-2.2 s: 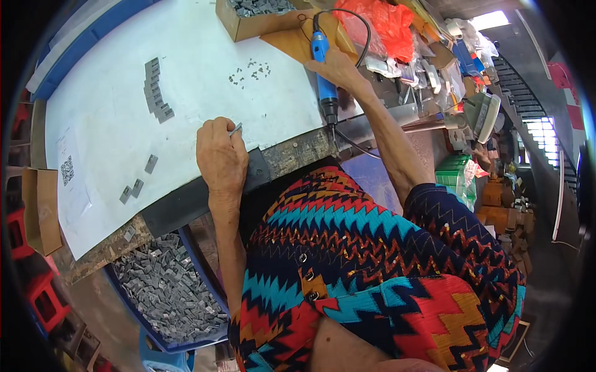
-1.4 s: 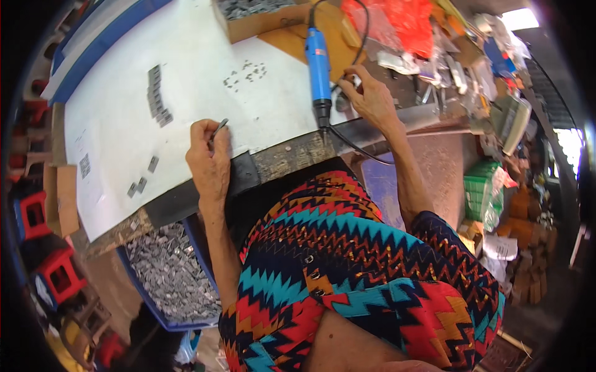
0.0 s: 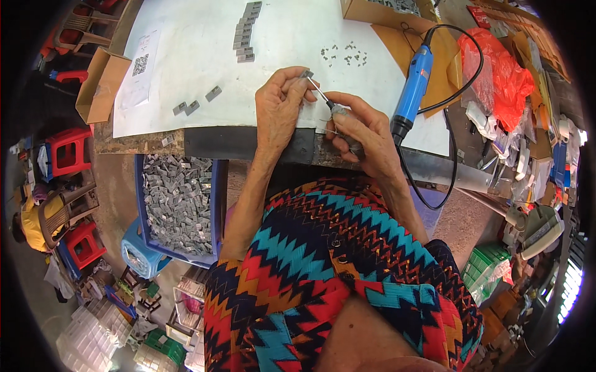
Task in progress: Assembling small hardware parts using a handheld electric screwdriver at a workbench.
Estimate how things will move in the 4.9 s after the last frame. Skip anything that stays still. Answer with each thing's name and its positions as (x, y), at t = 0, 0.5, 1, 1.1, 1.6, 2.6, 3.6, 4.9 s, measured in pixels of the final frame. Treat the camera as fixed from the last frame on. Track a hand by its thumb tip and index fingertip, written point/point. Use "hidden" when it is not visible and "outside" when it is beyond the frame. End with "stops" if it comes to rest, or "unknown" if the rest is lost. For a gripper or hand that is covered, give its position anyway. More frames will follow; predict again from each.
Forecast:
manual screwdriver with gray wrapped handle: (342, 119) (342, 121) (347, 119) (348, 119) (341, 114) (327, 97) (340, 111) (327, 64)
small gray rectangular hardware part: (306, 74) (308, 77) (308, 78) (308, 79) (310, 82) (306, 87) (296, 82) (291, 73)
left hand: (307, 80)/(308, 73) (307, 82)/(309, 75) (308, 85)/(308, 74) (308, 85)/(308, 76) (310, 86)/(311, 82) (302, 89)/(303, 84) (294, 87)/(294, 81) (295, 78)/(299, 73)
right hand: (339, 116)/(325, 98) (343, 112)/(326, 99) (355, 109)/(329, 98) (355, 110)/(329, 99) (337, 119)/(330, 103) (335, 121)/(338, 108) (334, 96)/(322, 105) (322, 40)/(340, 30)

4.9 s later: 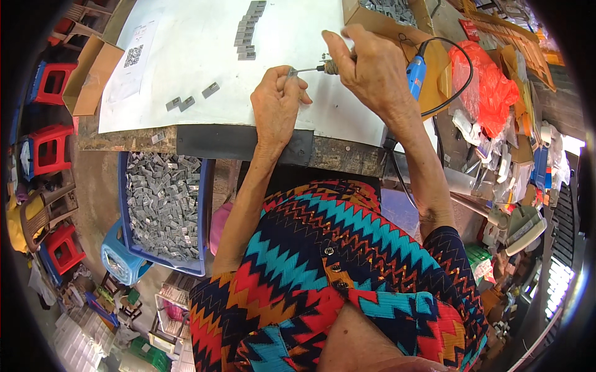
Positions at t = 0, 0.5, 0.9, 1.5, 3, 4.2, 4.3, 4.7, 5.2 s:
manual screwdriver with gray wrapped handle: (332, 67) (333, 63) (326, 68) (337, 71) (348, 112) (335, 68) (335, 62) (343, 97) (339, 109)
small gray rectangular hardware part: (292, 73) (290, 73) (293, 76) (295, 73) (301, 81) (303, 77) (300, 73) stops
right hand: (330, 44)/(347, 36) (328, 70)/(336, 61) (337, 77)/(325, 72) (334, 66)/(342, 58) (355, 105)/(334, 108) (339, 89)/(338, 66) (335, 81)/(340, 54) (344, 101)/(344, 92) (347, 107)/(336, 104)

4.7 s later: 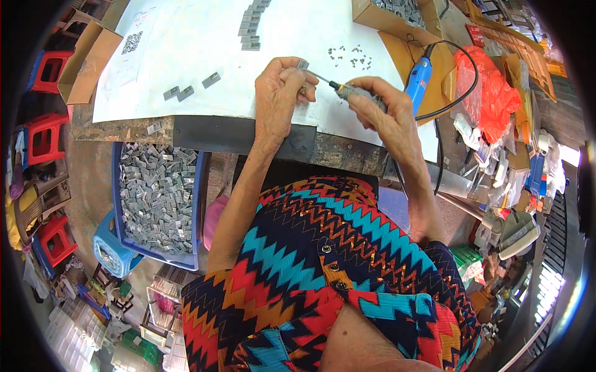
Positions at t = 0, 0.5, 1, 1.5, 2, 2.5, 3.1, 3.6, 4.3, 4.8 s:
manual screwdriver with gray wrapped handle: (350, 94) (345, 106) (339, 109) (336, 116) (334, 120) (333, 117) (332, 88) (357, 88) (348, 110) (336, 85)
right hand: (352, 98)/(351, 89) (354, 105)/(342, 101) (357, 107)/(337, 108) (356, 116)/(326, 118) (353, 116)/(321, 116) (342, 110)/(326, 117) (357, 116)/(351, 95) (354, 97)/(353, 74) (355, 103)/(327, 104) (353, 109)/(352, 89)

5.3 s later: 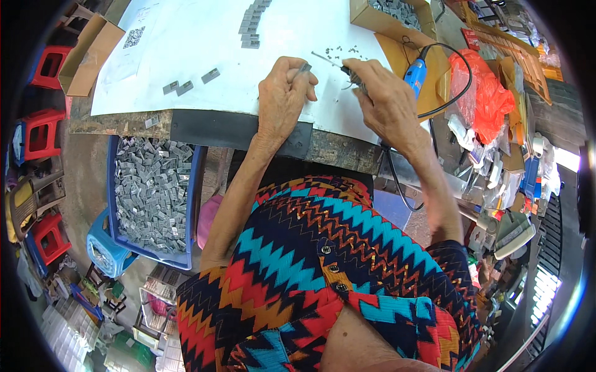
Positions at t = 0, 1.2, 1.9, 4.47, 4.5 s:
manual screwdriver with gray wrapped handle: (352, 74) (341, 109) (333, 104) (336, 108) (336, 108)
small gray rectangular hardware part: (304, 69) (291, 64) (294, 69) (307, 76) (306, 76)
left hand: (305, 73)/(306, 67) (301, 71)/(296, 59) (304, 75)/(302, 65) (316, 82)/(320, 74) (316, 83)/(320, 74)
right hand: (355, 92)/(348, 71) (328, 125)/(328, 107) (332, 111)/(337, 88) (326, 94)/(329, 91) (325, 94)/(330, 92)

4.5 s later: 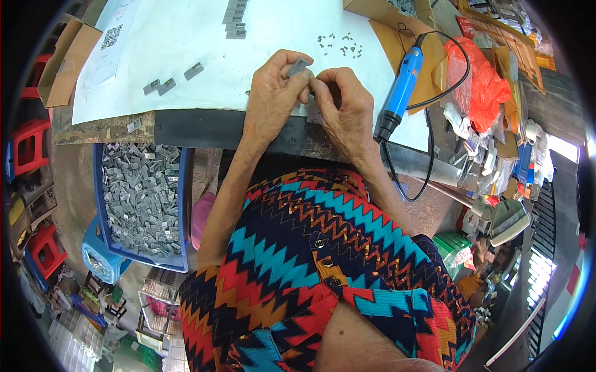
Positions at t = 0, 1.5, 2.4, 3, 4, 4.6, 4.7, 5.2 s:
manual screwdriver with gray wrapped handle: (333, 100) (333, 100) (333, 100) (321, 108) (354, 87) (339, 106) stops
small gray rectangular hardware part: (297, 67) (310, 80) (290, 76) (291, 55) (295, 59) (287, 56) stops
left hand: (308, 74)/(312, 64) (312, 84)/(321, 75) (286, 72)/(292, 77) (287, 53)/(292, 57) (290, 58)/(295, 60) (292, 58)/(289, 55) (294, 61)/(289, 55) (297, 63)/(290, 53)
right hand: (318, 86)/(323, 83) (322, 86)/(306, 68) (346, 98)/(351, 83) (318, 127)/(320, 99) (354, 96)/(357, 86) (353, 106)/(336, 100) stops

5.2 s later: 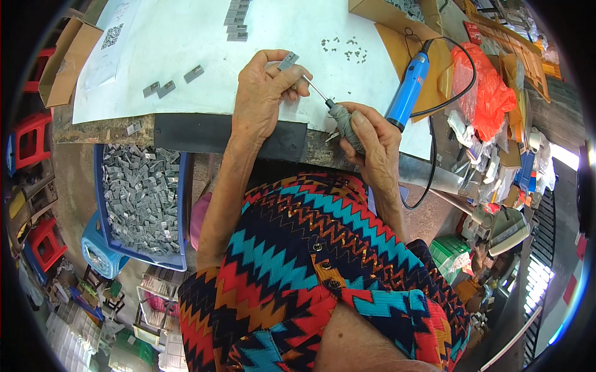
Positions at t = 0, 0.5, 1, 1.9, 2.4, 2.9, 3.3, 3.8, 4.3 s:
left hand: (299, 67)/(293, 56) (298, 68)/(291, 57) (300, 69)/(292, 58) (303, 71)/(297, 60) (304, 71)/(299, 61) (304, 71)/(300, 63) stops
right hand: (357, 114)/(340, 107) (357, 116)/(340, 109) (355, 118)/(340, 108) (350, 124)/(343, 108) (349, 125)/(341, 111) (347, 126)/(337, 112) (351, 123)/(340, 109) (347, 121)/(338, 104) (341, 119)/(330, 103)

